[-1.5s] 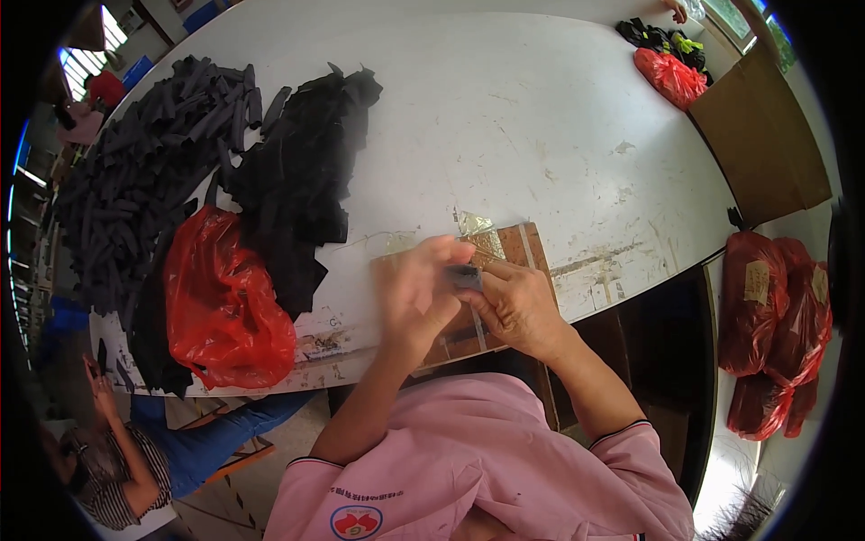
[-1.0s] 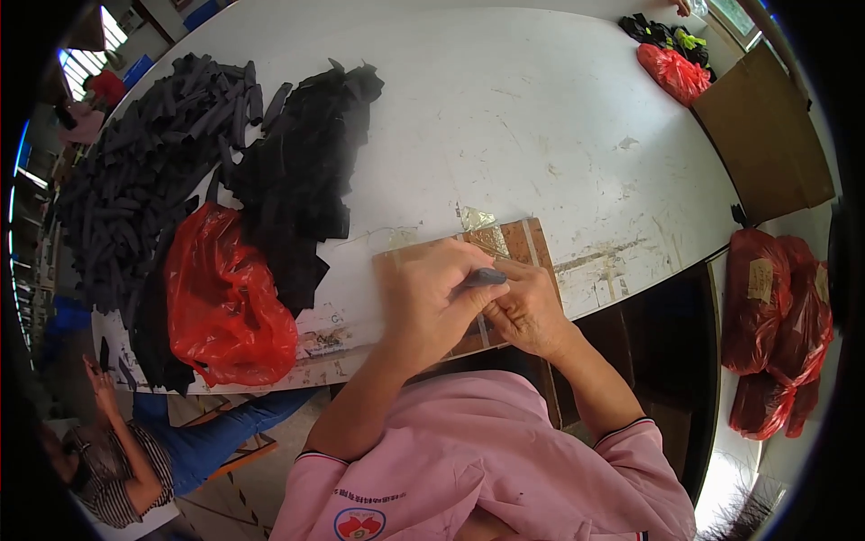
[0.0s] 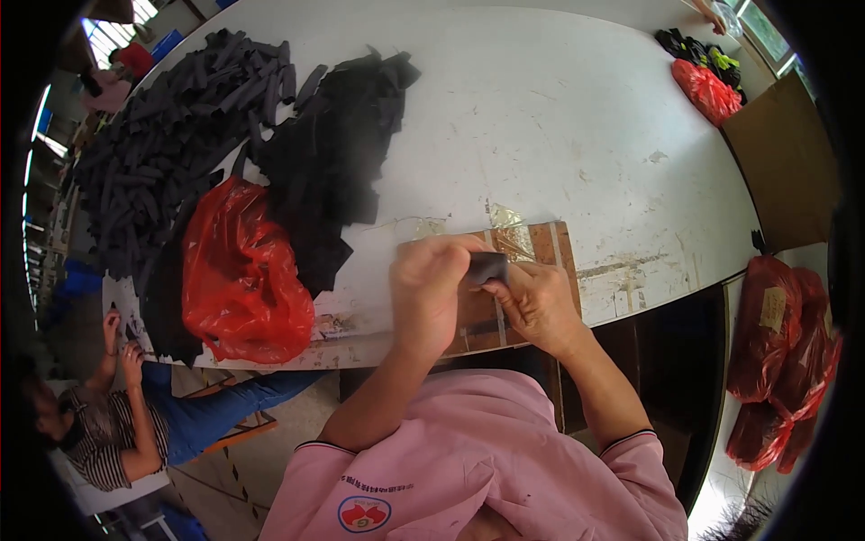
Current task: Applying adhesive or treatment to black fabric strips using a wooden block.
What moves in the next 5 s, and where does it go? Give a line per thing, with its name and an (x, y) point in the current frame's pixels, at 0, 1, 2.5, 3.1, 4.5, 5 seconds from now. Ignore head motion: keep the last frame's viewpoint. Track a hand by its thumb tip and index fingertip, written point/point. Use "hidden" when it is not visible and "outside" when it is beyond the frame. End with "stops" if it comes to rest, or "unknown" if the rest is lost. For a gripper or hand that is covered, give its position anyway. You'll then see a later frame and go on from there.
black fabric strip: hidden (450, 320) (428, 284) (421, 280) (502, 305) (488, 261)
left hand: (457, 252)/(474, 252) (421, 340)/(420, 333) (430, 316)/(421, 302) (425, 313)/(422, 310) (472, 284)/(485, 252) (463, 249)/(481, 231)
right hand: (485, 289)/(508, 292) (500, 360)/(492, 336) (463, 323)/(460, 312) (453, 314)/(455, 305) (531, 275)/(528, 296) (500, 245)/(500, 270)

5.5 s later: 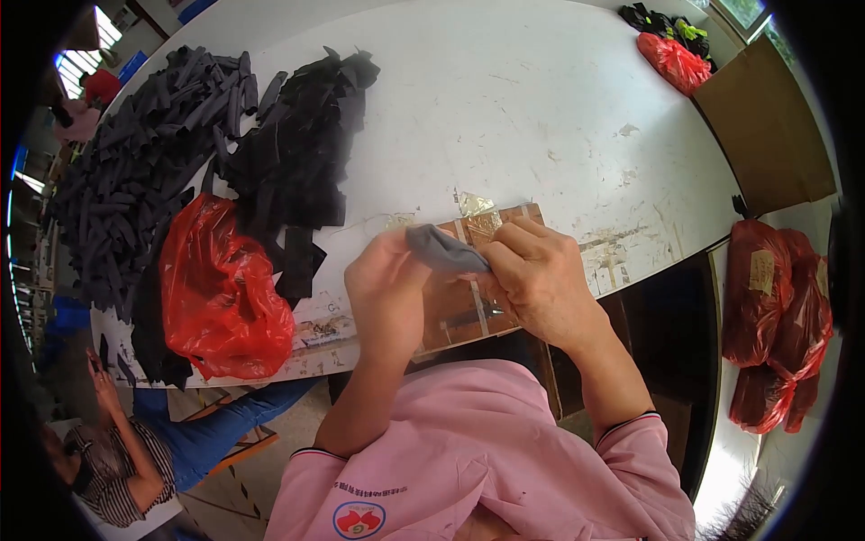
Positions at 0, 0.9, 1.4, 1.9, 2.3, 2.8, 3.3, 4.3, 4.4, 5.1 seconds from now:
black fabric strip: (446, 252) (467, 261) (456, 260) (446, 265) (425, 262) (605, 313) (598, 332) hidden hidden hidden
left hand: (440, 252)/(447, 241) (446, 255)/(467, 238) (421, 248)/(436, 233) (437, 248)/(433, 246) (382, 244)/(405, 233) (394, 264)/(399, 268) (322, 279)/(323, 277) (323, 273)/(304, 257) (322, 273)/(304, 258) (312, 281)/(297, 265)
right hand: (462, 285)/(490, 259) (466, 281)/(492, 270) (458, 281)/(487, 283) (450, 281)/(473, 275) (456, 279)/(482, 271) (587, 321)/(569, 338) (582, 334)/(577, 354) (545, 372)/(548, 370) (544, 370)/(548, 369) (683, 263)/(680, 273)

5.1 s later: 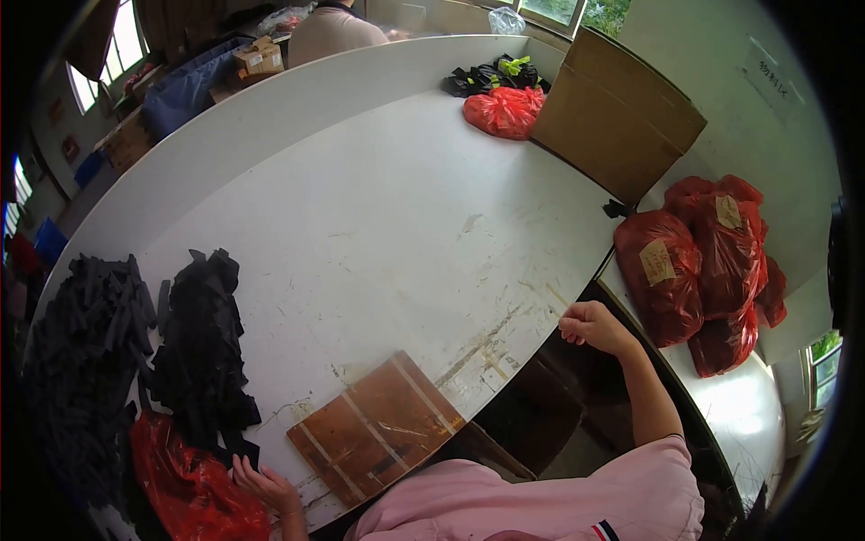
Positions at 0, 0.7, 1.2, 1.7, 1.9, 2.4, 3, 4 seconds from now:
large cardboard box: (616, 118) (616, 118) (616, 118) (612, 120) (611, 118) (589, 126) (525, 124) (475, 100)
left hand: (259, 469)/(242, 461) (280, 438)/(271, 426) (255, 438)/(246, 436) (263, 455)/(249, 449) (263, 452)/(251, 449) (267, 446)/(254, 447) (271, 446)/(255, 448) (308, 466)/(294, 469)
right hand: (560, 326)/(562, 333) (608, 129)/(616, 123) (637, 91)/(648, 69) (627, 85)/(639, 72) (625, 86)/(634, 81) (622, 96)/(631, 91) (527, 60)/(540, 47) (460, 116)/(483, 80)

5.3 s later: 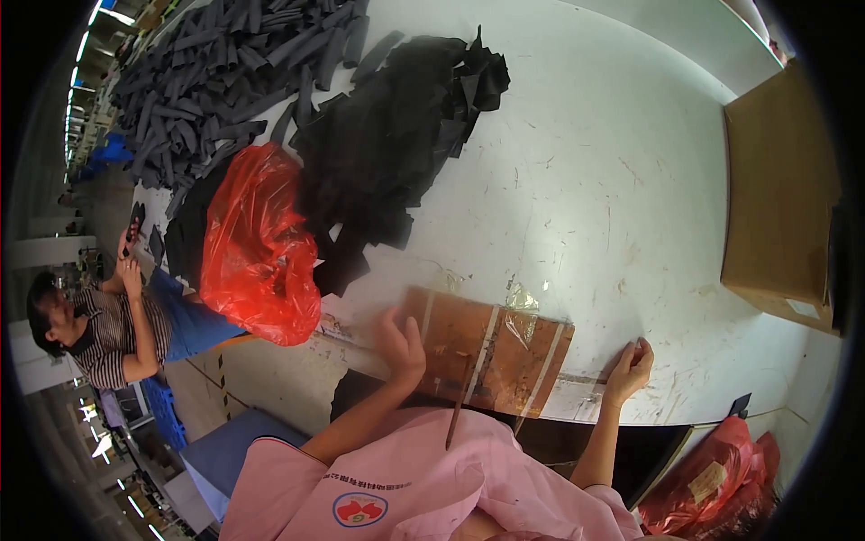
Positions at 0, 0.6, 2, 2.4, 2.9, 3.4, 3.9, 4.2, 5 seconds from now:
black fabric strip: hidden hidden (402, 250) (390, 276) (391, 290) (403, 288) (407, 302) (403, 310) (392, 331)
black fabric strip: hidden hidden (403, 247) (396, 270) (395, 285) (396, 283) (399, 302) (394, 297) (394, 297)
left hand: (411, 321)/(397, 309) (420, 320)/(408, 304) (381, 268)/(381, 264) (367, 271)/(374, 268) (370, 277)/(381, 274) (375, 322)/(375, 311) (389, 325)/(390, 326) (394, 348)/(393, 345) (379, 330)/(386, 335)
right hand: (634, 346)/(643, 341) (627, 355)/(631, 353) (596, 372)/(600, 372) (482, 419)/(484, 417) (390, 312)/(405, 311) (411, 300)/(411, 309) (413, 324)/(416, 331) (387, 352)/(396, 342) (399, 333)/(398, 339)

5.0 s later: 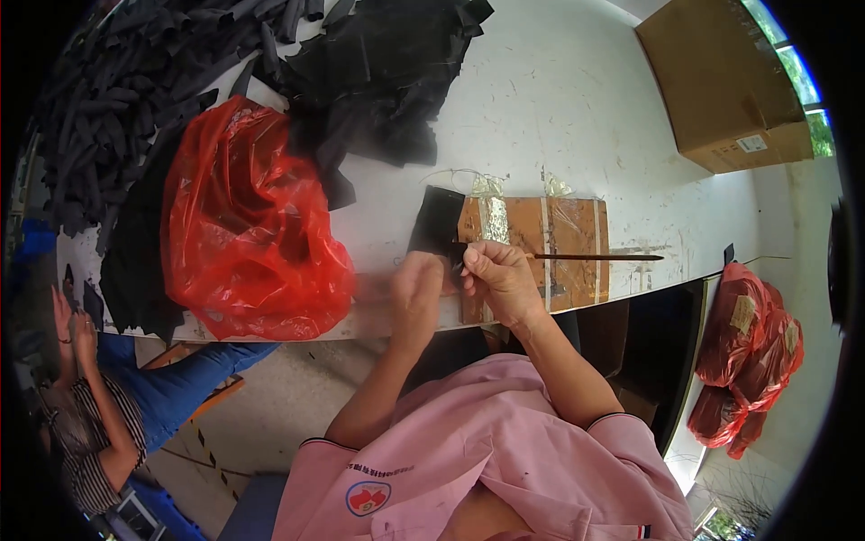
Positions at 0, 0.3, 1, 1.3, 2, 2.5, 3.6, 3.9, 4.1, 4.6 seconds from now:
black fabric strip: (457, 254) (445, 245) (470, 243) (470, 267) (491, 274) (547, 316) (575, 234) (612, 242) (579, 228) (588, 243)
left hand: (437, 265)/(444, 270) (438, 263)/(438, 266) (452, 276)/(451, 270) (434, 283)/(427, 276) (470, 291)/(466, 273) (539, 326)/(538, 294) (568, 246)/(570, 221) (597, 253)/(604, 241) (570, 249)/(575, 232) (601, 259)/(602, 244)
right hand: (470, 251)/(465, 264) (459, 251)/(451, 258) (465, 261)/(467, 265) (466, 287)/(470, 284) (502, 287)/(497, 299) (565, 313)/(563, 316) (577, 225)/(567, 238) (617, 257)/(608, 243) (584, 263)/(603, 256) (578, 262)/(573, 258)

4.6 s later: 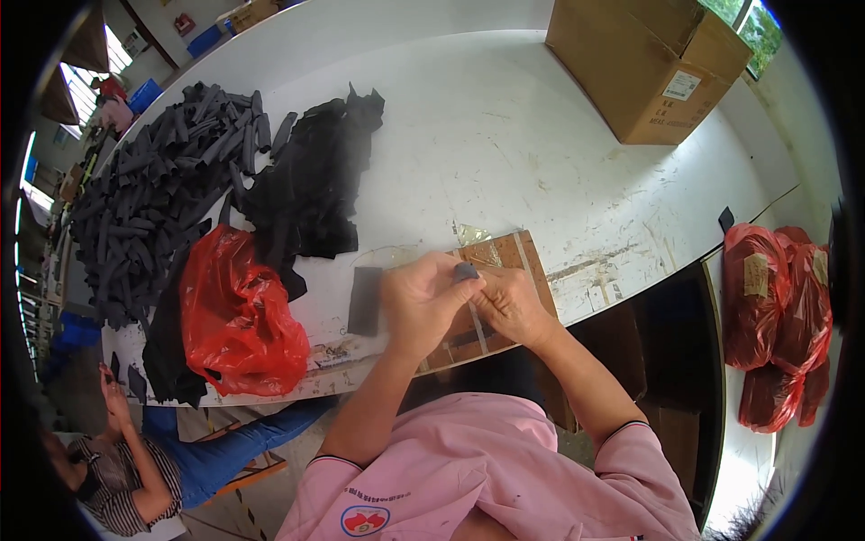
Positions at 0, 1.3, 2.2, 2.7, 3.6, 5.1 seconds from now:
black fabric strip: (465, 272) (446, 278) (646, 282) hidden hidden hidden
black fabric strip: (365, 300) (365, 300) (365, 300) (407, 339) (458, 325) (459, 334)
left hand: (476, 282)/(471, 268) (406, 267)/(418, 258) (357, 300)/(342, 295) (407, 342)/(414, 332) (453, 350)/(443, 343) (443, 336)/(441, 325)
right hand: (463, 293)/(467, 290) (458, 297)/(477, 283) (634, 307)/(608, 334) (553, 367)/(553, 364) (464, 347)/(475, 341) (452, 346)/(463, 341)

